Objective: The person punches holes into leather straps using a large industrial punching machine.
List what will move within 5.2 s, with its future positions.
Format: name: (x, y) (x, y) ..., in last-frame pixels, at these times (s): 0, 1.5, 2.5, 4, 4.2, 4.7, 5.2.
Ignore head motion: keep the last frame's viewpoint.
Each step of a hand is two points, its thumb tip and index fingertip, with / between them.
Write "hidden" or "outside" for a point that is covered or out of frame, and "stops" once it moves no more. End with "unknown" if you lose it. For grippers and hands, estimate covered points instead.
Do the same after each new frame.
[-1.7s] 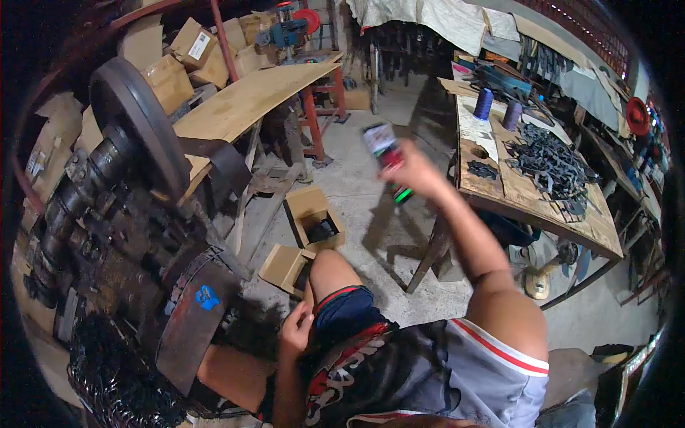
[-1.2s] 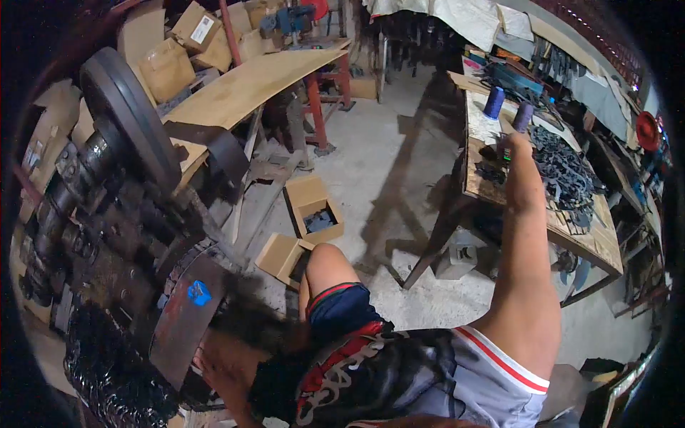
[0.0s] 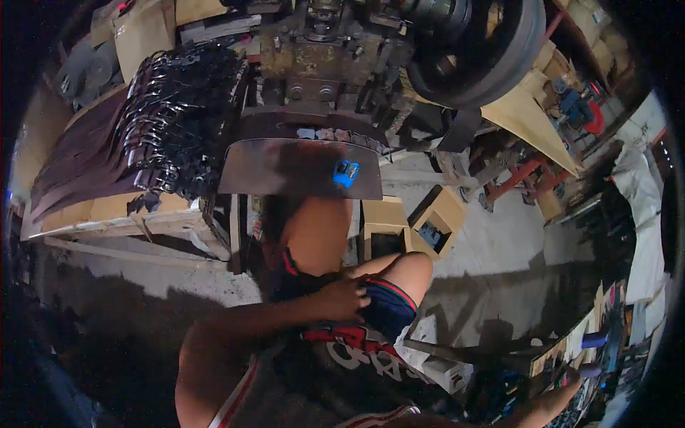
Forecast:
blue cutting die: (346, 173) (346, 173) (346, 172) (305, 132) stops
left hand: (357, 319)/(363, 297) (332, 243)/(338, 224) (247, 139)/(260, 121) (252, 142)/(268, 122) (252, 140)/(266, 122) (250, 141)/(265, 122) (248, 141)/(259, 122)
right hand: (577, 370)/(575, 366) (570, 357)/(570, 363) (345, 189)/(361, 156) (312, 142)/(324, 119) (309, 143)/(327, 112) (309, 144)/(327, 114) (317, 138)/(333, 109)

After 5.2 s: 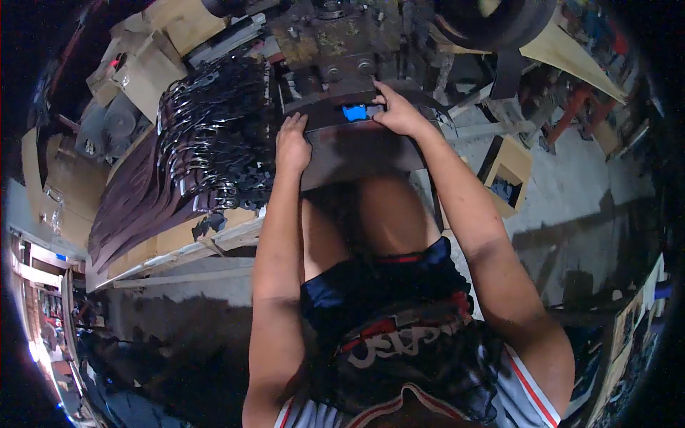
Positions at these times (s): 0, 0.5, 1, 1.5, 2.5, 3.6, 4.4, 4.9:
left hand: (299, 137)/(304, 115) (302, 142)/(303, 116) (298, 135)/(306, 116) (293, 133)/(294, 115) (296, 135)/(294, 119) (297, 135)/(302, 128) stops
right hand: (369, 116)/(375, 82) (364, 123)/(368, 87) (429, 149)/(432, 106) unknown

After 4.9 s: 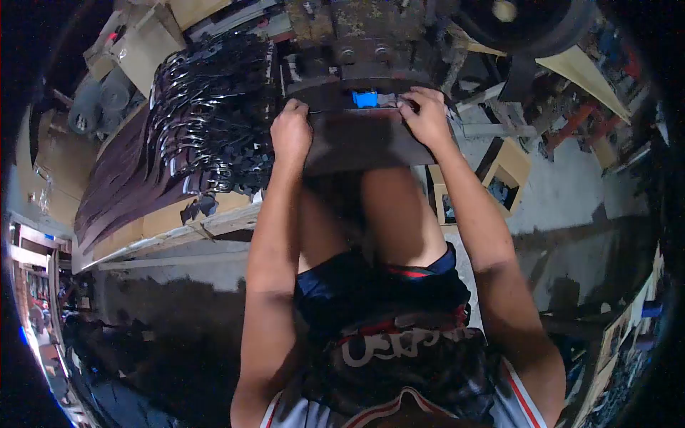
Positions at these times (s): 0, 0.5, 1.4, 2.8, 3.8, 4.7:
left hand: (301, 116)/(305, 111) (296, 117)/(300, 109) (296, 117)/(301, 108) (312, 114)/(319, 100) (308, 117)/(318, 100) (305, 117)/(312, 102)
right hand: (403, 105)/(407, 95) (403, 93)/(414, 80) (413, 127)/(417, 118) (379, 105)/(378, 82) (373, 110)/(377, 80) (402, 109)/(403, 97)

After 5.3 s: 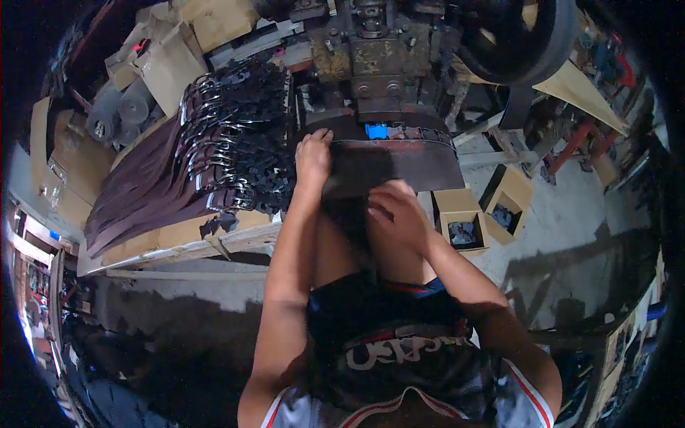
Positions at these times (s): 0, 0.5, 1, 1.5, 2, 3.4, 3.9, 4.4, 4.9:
blue cutting die: (377, 131) (377, 131) (377, 131) (419, 125) (428, 139) (406, 165) stops
dark brown leather strip: (371, 128) (372, 129) (371, 130) (366, 127) (358, 131) (345, 133) (349, 133) (353, 132) (349, 137)
small dark leather cutout: hidden hidden hidden hidden hidden hidden (402, 127) (420, 142) (398, 179)
left hand: (324, 144)/(330, 132) (323, 145)/(329, 134) (325, 145)/(329, 133) (326, 145)/(331, 140) (308, 149)/(311, 148) (362, 161)/(364, 142) (359, 161)/(365, 142) (360, 157)/(363, 140) (384, 178)/(386, 185)
right hand: (374, 212)/(374, 197) (376, 220)/(377, 210) (395, 142)/(403, 119) (417, 135)/(425, 118) (428, 150)/(434, 133) (388, 146)/(389, 135) (393, 126)/(397, 122) (424, 143)/(424, 136) (402, 177)/(397, 161)

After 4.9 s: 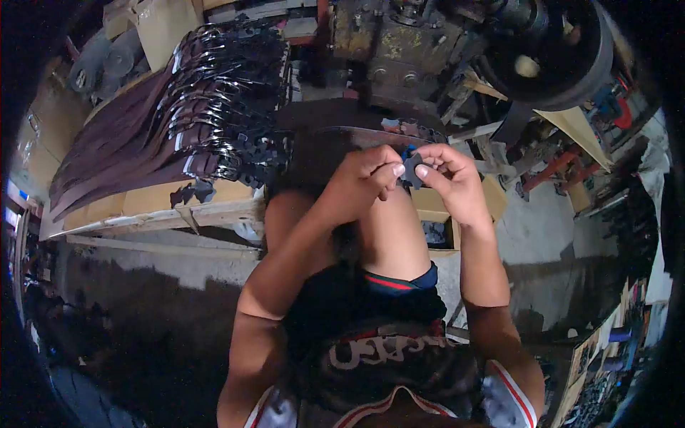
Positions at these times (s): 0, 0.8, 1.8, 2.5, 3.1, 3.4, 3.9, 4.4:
small dark leather cutout: (412, 171) (412, 169) (387, 209) (386, 213) (384, 214) (380, 220) (382, 219) (373, 216)
left hand: (399, 168)/(398, 175) (372, 172)/(367, 161) (384, 199)/(388, 195) (389, 210)/(389, 176) (390, 217)/(393, 183) (391, 229)/(396, 193) (390, 229)/(392, 190) (385, 230)/(388, 193)
right hand: (417, 170)/(414, 152) (414, 169)/(419, 152) (401, 206)/(398, 206) (421, 211)/(423, 209) (407, 223)/(406, 220) (420, 195)/(423, 194) (402, 226)/(401, 224) (432, 213)/(435, 212)

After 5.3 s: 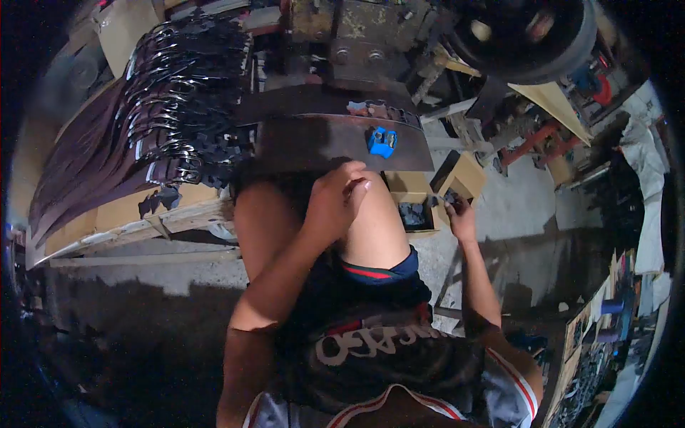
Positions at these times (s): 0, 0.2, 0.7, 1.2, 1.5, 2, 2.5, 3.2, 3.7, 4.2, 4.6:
blue cutting die: (382, 142) (382, 142) (389, 155) (379, 166) (387, 144) (389, 143) (389, 143) (389, 143) (377, 103) (352, 103) (349, 103)
small dark leather cutout: hidden hidden (377, 161) (366, 180) (355, 169) (371, 179) (453, 187) hidden hidden hidden hidden
left hand: (366, 187)/(363, 169) (364, 183)/(360, 167) (361, 181)/(351, 146) (356, 183)/(350, 170) (348, 176)/(345, 171) (358, 187)/(365, 176) (374, 198)/(377, 182) (292, 126)/(292, 100) (289, 115)/(300, 100) (286, 118)/(303, 99) (293, 114)/(303, 98)
right hand: (450, 204)/(454, 196) (434, 182)/(446, 163) (400, 153)/(382, 146) (393, 165)/(377, 155) (391, 153)/(396, 126) (395, 172)/(401, 143) (449, 190)/(455, 183) (414, 156)/(427, 125) (379, 115)/(387, 92) (358, 115)/(371, 81) (356, 115)/(370, 83)

